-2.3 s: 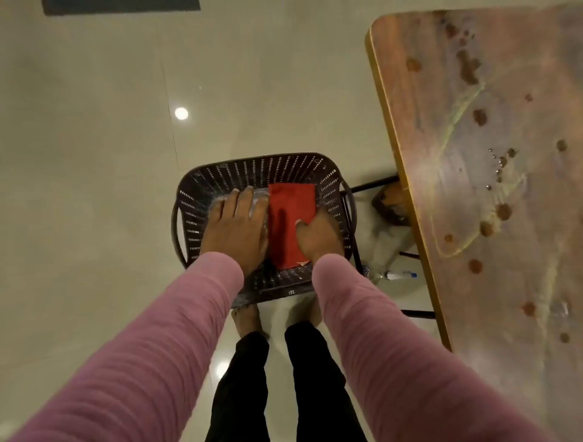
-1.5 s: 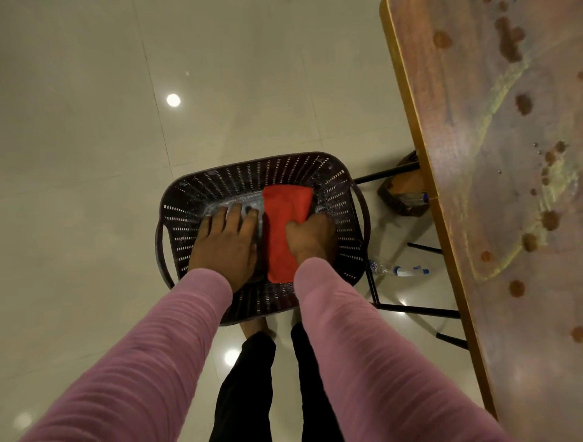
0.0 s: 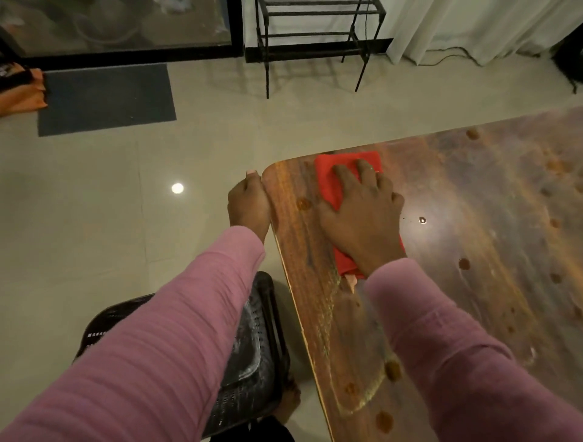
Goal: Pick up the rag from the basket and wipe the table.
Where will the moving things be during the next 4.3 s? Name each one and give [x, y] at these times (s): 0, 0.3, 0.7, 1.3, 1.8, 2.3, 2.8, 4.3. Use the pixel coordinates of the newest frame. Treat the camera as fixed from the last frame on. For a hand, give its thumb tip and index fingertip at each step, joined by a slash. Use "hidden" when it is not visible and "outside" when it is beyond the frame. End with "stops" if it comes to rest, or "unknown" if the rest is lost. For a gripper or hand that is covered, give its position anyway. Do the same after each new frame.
red cloth rag: [351, 196] [321, 202] [317, 183] [282, 184] [291, 201] [321, 213] [334, 231] [334, 283]
left hand: [247, 170]/[269, 193] [259, 180]/[267, 187] [256, 182]/[268, 186] [269, 183]/[287, 185] [278, 189]/[294, 199] [252, 153]/[284, 170] [268, 153]/[276, 158] [273, 207]/[260, 186]
right hand: [317, 195]/[339, 170] [290, 216]/[293, 188] [295, 181]/[296, 164] [267, 189]/[262, 166] [283, 206]/[277, 187] [314, 218]/[308, 197] [320, 235]/[314, 214] [325, 296]/[315, 273]

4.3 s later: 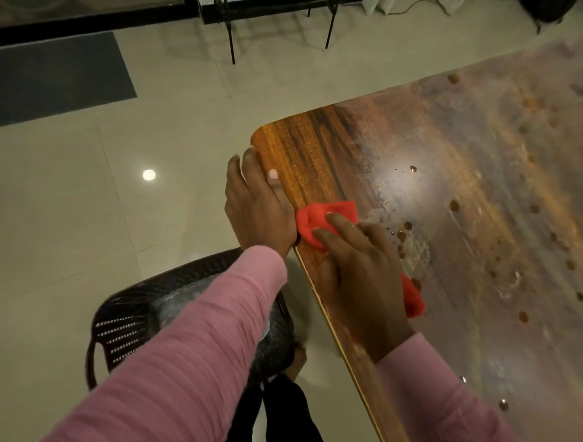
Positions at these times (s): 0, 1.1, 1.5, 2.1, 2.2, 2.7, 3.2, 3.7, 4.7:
red cloth rag: [339, 237] [340, 293] [352, 332] [403, 342] [425, 320] [431, 354] [433, 369] [467, 418] outside
left hand: [267, 172]/[250, 152] [271, 172]/[253, 151] [298, 213]/[276, 185] [303, 228]/[283, 199] [304, 228]/[282, 201] [305, 230]/[282, 202] [334, 319]/[310, 293] [336, 321]/[318, 291] [345, 351]/[317, 322]
right hand: [332, 250]/[318, 230] [339, 307]/[321, 295] [348, 359]/[327, 342] [403, 361]/[381, 337] [424, 336]/[407, 311] [431, 371]/[414, 347] [436, 396]/[418, 365] outside/[444, 408] outside

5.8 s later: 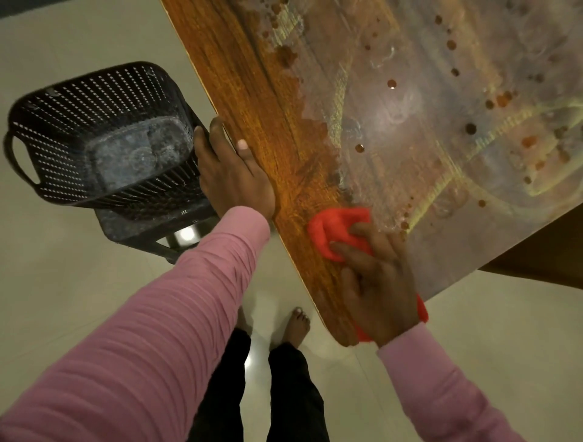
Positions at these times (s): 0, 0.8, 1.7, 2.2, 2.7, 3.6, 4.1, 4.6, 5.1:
red cloth rag: [348, 242] [353, 312] [387, 310] [396, 289] [418, 258] [383, 235] [374, 217] [381, 193] [366, 180]
left hand: [236, 141]/[215, 120] [273, 191]/[252, 169] [271, 194]/[242, 174] [269, 193]/[241, 174] [272, 193]/[244, 175] [267, 166]/[237, 153] [266, 167]/[238, 156] [262, 165]/[233, 152] [248, 136]/[220, 124]
right hand: [350, 264]/[333, 246] [361, 331]/[343, 315] [391, 330]/[372, 309] [398, 310]/[380, 288] [418, 279]/[408, 257] [371, 250]/[370, 237] [366, 233]/[360, 220] [374, 209]/[368, 197] [357, 195]/[352, 185]

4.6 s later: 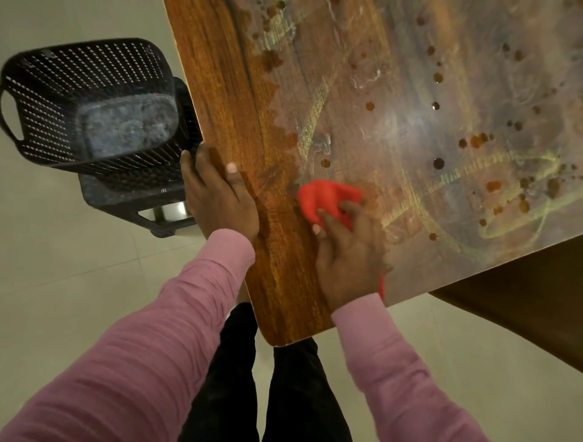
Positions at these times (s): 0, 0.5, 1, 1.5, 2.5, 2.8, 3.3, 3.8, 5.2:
red cloth rag: [333, 211] [323, 196] [326, 172] [337, 147] [340, 92] [272, 95] [266, 85] [253, 64] outside
left hand: [226, 164]/[203, 146] [218, 134]/[195, 117] [219, 134]/[200, 118] [220, 136]/[202, 119] [198, 60]/[171, 41] [195, 38]/[170, 23] [197, 38]/[176, 23] [197, 43]/[173, 25] [198, 40]/[178, 24]
right hand: [324, 225]/[322, 212] [312, 209]/[311, 198] [313, 183]/[312, 173] [325, 160]/[323, 148] [331, 98]/[331, 87] [258, 94]/[260, 103] [254, 86]/[255, 98] [245, 76]/[244, 75] outside

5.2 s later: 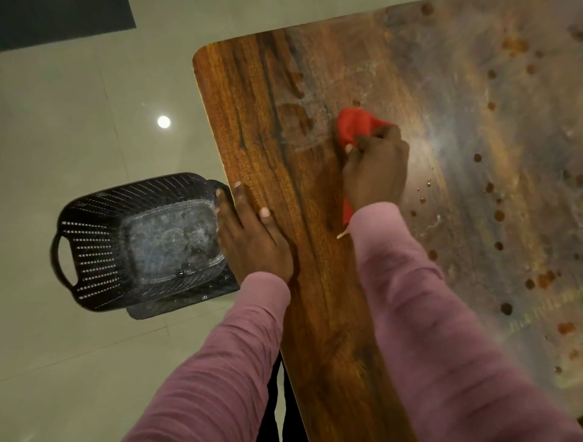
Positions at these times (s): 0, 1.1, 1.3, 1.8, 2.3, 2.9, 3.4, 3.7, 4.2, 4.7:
red cloth rag: [361, 139] [293, 119] [341, 96] [326, 72] [307, 49] [318, 23] [341, 17] [345, 30] [385, 23] [394, 35]
left hand: [260, 209]/[236, 187] [221, 104]/[195, 87] [223, 103]/[197, 85] [226, 101]/[199, 83] [228, 103]/[203, 84] [229, 102]/[205, 83] [275, 93]/[266, 76] [331, 45]/[318, 37] [325, 55]/[313, 33] [328, 57]/[312, 31]
right hand: [354, 146]/[354, 143] [282, 128]/[285, 128] [338, 103]/[339, 97] [326, 74]/[327, 71] [306, 46]/[304, 54] [319, 22]/[320, 12] [346, 25]/[343, 15] [341, 37]/[341, 31] [384, 31]/[383, 28] [394, 43]/[392, 39]

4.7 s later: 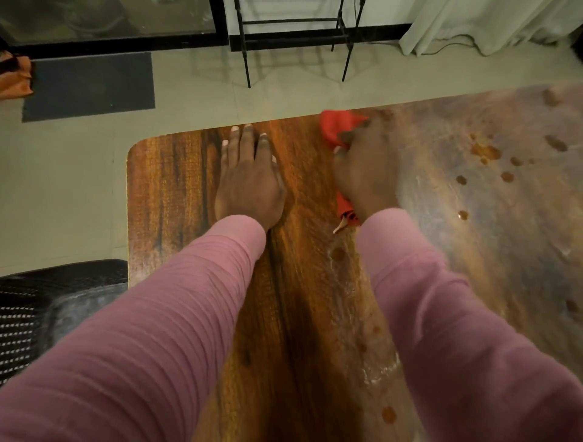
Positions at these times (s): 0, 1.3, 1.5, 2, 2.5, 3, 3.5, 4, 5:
red cloth rag: [344, 137] [383, 200] [337, 226] [339, 253] [333, 304] [345, 328] [343, 387] [346, 401] [438, 425]
left hand: [269, 155]/[258, 129] [268, 158]/[255, 129] [267, 159]/[255, 128] [270, 160]/[259, 128] [287, 279]/[265, 230] [280, 272]/[266, 229] [278, 272]/[266, 229] [278, 275]/[266, 230] [312, 418]/[298, 351]
right hand: [344, 144]/[344, 139] [378, 213]/[372, 200] [330, 239]/[319, 225] [334, 269]/[324, 252] [325, 327]/[315, 304] [338, 351]/[327, 329] [338, 411]/[324, 383] [350, 430]/[335, 403] outside/[426, 415]

